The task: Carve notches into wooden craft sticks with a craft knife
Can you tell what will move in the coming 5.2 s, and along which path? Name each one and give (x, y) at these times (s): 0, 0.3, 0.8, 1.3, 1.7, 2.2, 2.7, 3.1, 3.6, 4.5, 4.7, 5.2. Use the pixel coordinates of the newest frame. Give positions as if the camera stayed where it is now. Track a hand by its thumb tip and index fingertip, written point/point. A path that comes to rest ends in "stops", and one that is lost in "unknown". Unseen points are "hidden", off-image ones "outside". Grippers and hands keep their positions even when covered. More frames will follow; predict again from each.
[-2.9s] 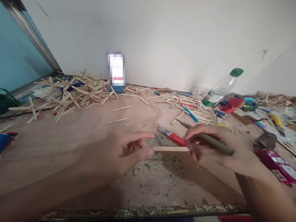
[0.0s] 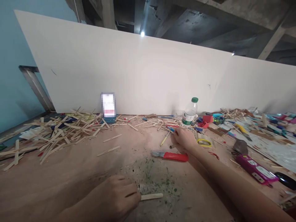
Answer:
olive-green craft knife: (173, 146) (173, 146) (173, 146) (173, 146) (173, 146) (173, 146) (172, 145) (172, 145) (172, 145) (163, 158) (161, 161) (158, 160)
wooden craft stick: hidden hidden hidden hidden (172, 119) (149, 175) (142, 194) (138, 192) (143, 192) (148, 178) stops
red utility knife: (170, 156) (170, 156) (170, 156) (170, 156) (170, 156) (170, 156) (170, 156) (163, 151) (155, 155) stops
left hand: (135, 194)/(133, 209) (135, 193)/(134, 209) (136, 192)/(134, 207) (130, 198)/(133, 204) (157, 127)/(160, 124) (141, 177)/(137, 187) (131, 186)/(130, 194) (128, 183)/(128, 193) (132, 187)/(132, 196) (137, 178)/(137, 181) (136, 181)/(141, 184) (136, 184)/(140, 185)

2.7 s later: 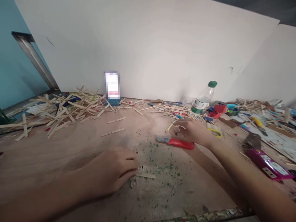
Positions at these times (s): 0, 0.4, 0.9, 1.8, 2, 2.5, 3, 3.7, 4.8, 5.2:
olive-green craft knife: (184, 133) (181, 133) (179, 133) (168, 146) (166, 148) (161, 147) (161, 146) hidden (122, 112) (128, 115)
wooden craft stick: (145, 176) (141, 174) (146, 174) (151, 162) (152, 162) (149, 162) (147, 158) (148, 158) (151, 159) (151, 159)
notched wooden craft stick: (117, 120) (117, 120) (117, 120) (117, 120) (117, 120) (117, 120) (117, 120) (117, 120) (116, 121) (122, 116)
notched wooden craft stick: (113, 132) (113, 132) (113, 132) (113, 132) (113, 132) (113, 132) (113, 132) (113, 132) (111, 129) (110, 121)
red utility knife: (176, 142) (170, 139) (162, 141) stops
left hand: (135, 168)/(134, 175) (132, 165)/(131, 174) (136, 169)/(135, 176) (141, 161)/(141, 164) (140, 164)/(144, 167) (140, 167)/(143, 168) (141, 165)/(143, 166) (141, 165)/(144, 164) (112, 131)/(108, 130) (114, 124)/(111, 125)
right hand: (174, 129)/(173, 127) (167, 141)/(166, 141) (185, 132)/(181, 132) (157, 154)/(158, 154) (155, 154)/(155, 157) (153, 153)/(154, 157) (153, 152)/(154, 154) unknown

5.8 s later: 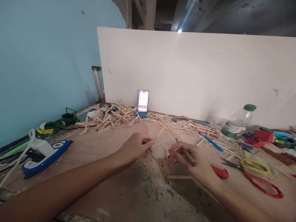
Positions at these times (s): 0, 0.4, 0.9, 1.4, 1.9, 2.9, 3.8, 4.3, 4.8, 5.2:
olive-green craft knife: (186, 154) (187, 157) (189, 157) (188, 159) (189, 158) (184, 163) (185, 164) (190, 152) (212, 158) (203, 166)
notched wooden craft stick: (166, 150) (167, 154) (169, 152) (169, 157) (169, 155) (168, 159) (150, 152) (151, 147) stops
notched wooden craft stick: (158, 135) (159, 137) (160, 138) (159, 139) (160, 139) (162, 148) (152, 142) (154, 144) (151, 147) (151, 147)
left hand: (157, 142)/(153, 151) (156, 145)/(150, 153) (158, 145)/(153, 155) (157, 147)/(150, 156) (160, 146)/(152, 156) (158, 153)/(152, 161) (150, 144)/(146, 150) (148, 143)/(145, 143) (167, 180)/(168, 182) (168, 183)/(171, 186)
right hand: (170, 151)/(169, 154) (170, 155)/(170, 158) (171, 157)/(172, 158) (171, 158)/(172, 160) (173, 157)/(173, 158) (167, 162)/(169, 163) (170, 163)/(168, 166) (174, 146)/(171, 146) (193, 149)/(180, 149) (188, 173)/(181, 167)

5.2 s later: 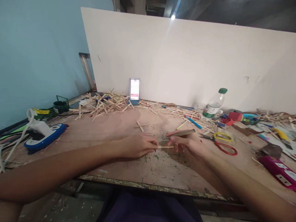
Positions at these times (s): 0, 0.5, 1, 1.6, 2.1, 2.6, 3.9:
olive-green craft knife: (181, 133) (177, 137) (177, 137) (175, 138) (174, 138) (174, 140) (176, 140)
wooden craft stick: (165, 147) (160, 148) (160, 146) stops
left hand: (155, 149)/(158, 152) (153, 148)/(156, 152) (154, 147)/(156, 151) (153, 147)/(155, 151) (153, 147)/(154, 151) (153, 147)/(155, 151) (155, 150)/(149, 153)
right hand: (169, 138)/(166, 137) (164, 139)/(164, 142) (163, 140)/(164, 142) (161, 140)/(163, 144) (160, 141)/(162, 144) (159, 142)/(162, 147) (160, 142)/(164, 147)

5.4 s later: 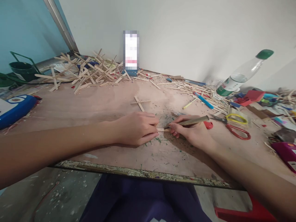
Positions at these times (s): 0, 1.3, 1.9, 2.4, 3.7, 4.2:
olive-green craft knife: (189, 122) (190, 122) (191, 122) (188, 123) (189, 124) (189, 130)
wooden craft stick: (163, 129) (165, 130) (164, 131) (165, 132) (164, 136) (163, 138)
left hand: (158, 134)/(150, 136) (159, 139)/(154, 139) (165, 142)/(165, 122) (166, 148)/(167, 122) (165, 150)/(169, 129) (165, 149)/(168, 128)
right hand: (167, 125)/(173, 130) (170, 123)/(173, 128) (168, 124)/(171, 129) (167, 125)/(170, 129) (168, 126)/(170, 131) (169, 130)/(173, 137)

